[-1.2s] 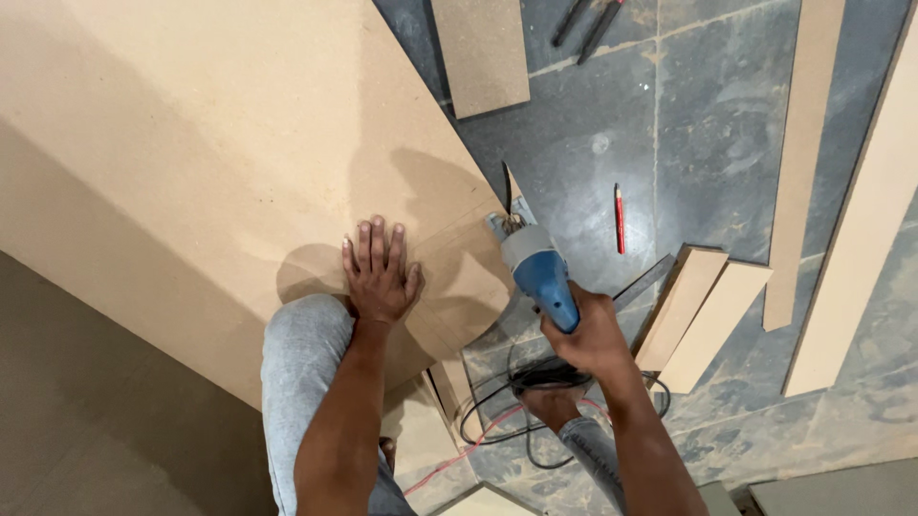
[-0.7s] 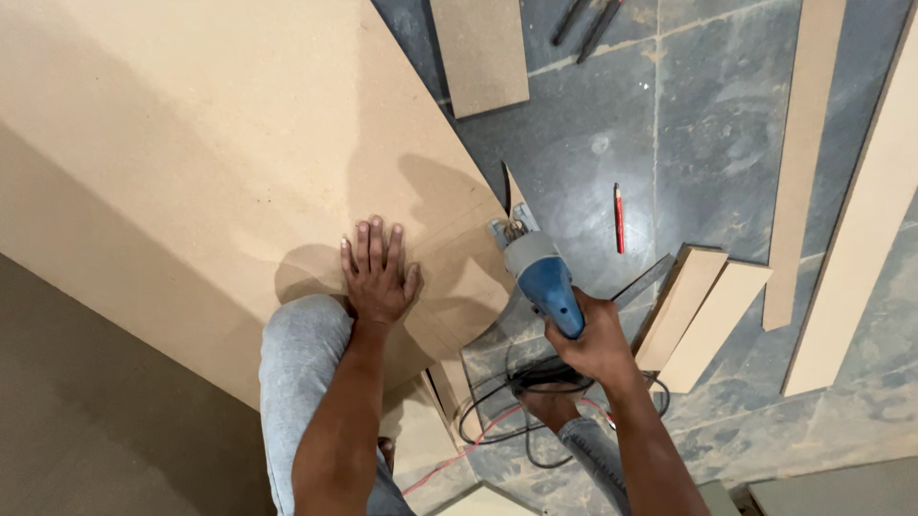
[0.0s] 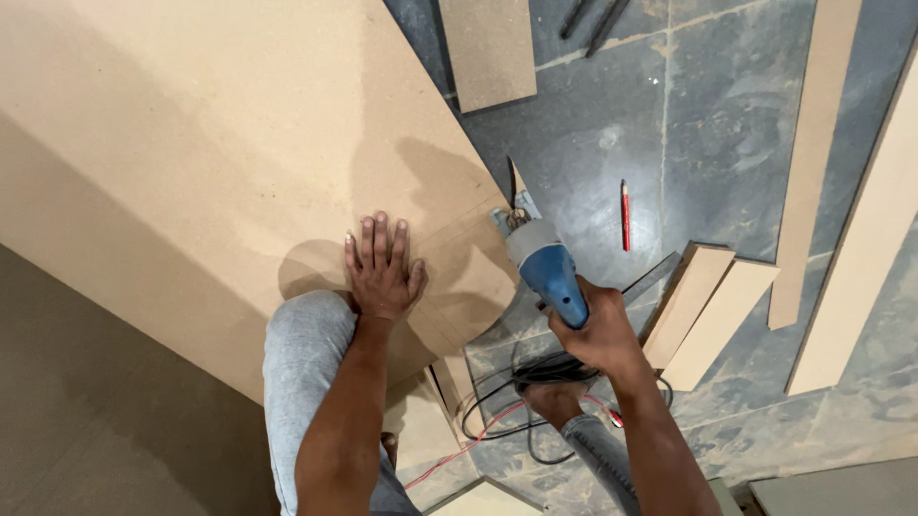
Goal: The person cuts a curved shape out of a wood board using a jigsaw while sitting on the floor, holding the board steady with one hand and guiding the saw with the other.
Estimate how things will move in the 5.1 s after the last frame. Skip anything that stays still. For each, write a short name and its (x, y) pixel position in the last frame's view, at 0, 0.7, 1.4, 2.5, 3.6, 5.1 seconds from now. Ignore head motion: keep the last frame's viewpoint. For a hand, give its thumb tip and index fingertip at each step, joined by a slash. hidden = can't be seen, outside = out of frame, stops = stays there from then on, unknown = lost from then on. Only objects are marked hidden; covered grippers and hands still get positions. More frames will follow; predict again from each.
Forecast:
blue and grey jigsaw: (545, 262) (545, 261) (542, 261) (539, 257) (536, 253) (669, 347)
left hand: (419, 260)/(402, 222) (420, 260)/(402, 222) (420, 260)/(403, 222) (418, 257)/(402, 221) (417, 257)/(400, 220) (325, 334)/(287, 298)
right hand: (555, 311)/(559, 295) (557, 307)/(559, 293) (554, 311)/(559, 295) (552, 309)/(557, 295) (548, 304)/(552, 289) (672, 355)/(670, 340)

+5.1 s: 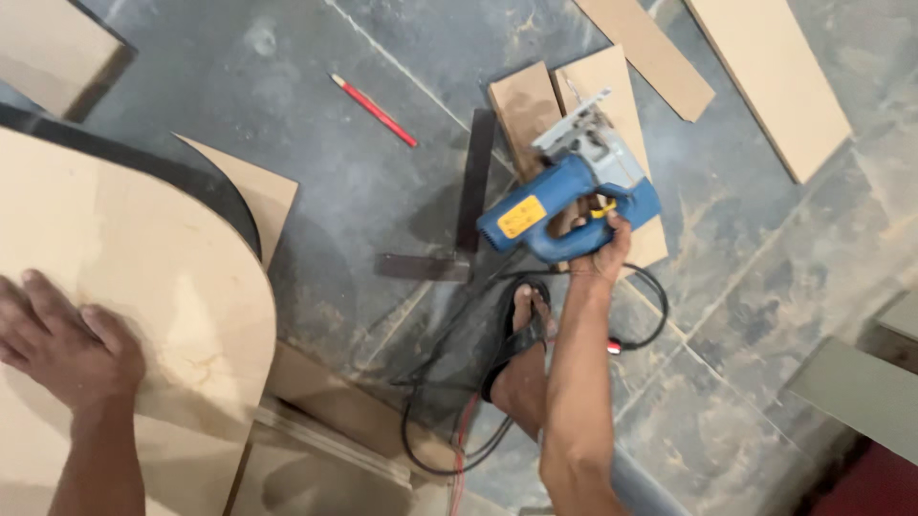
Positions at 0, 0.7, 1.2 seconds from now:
blue and grey jigsaw: (577, 193) (677, 201) (637, 187)
left hand: (99, 301)/(37, 273) (151, 197)/(95, 151) (158, 228)/(86, 202)
right hand: (616, 213)/(613, 196) (693, 229)/(714, 221) (316, 291)/(346, 269)

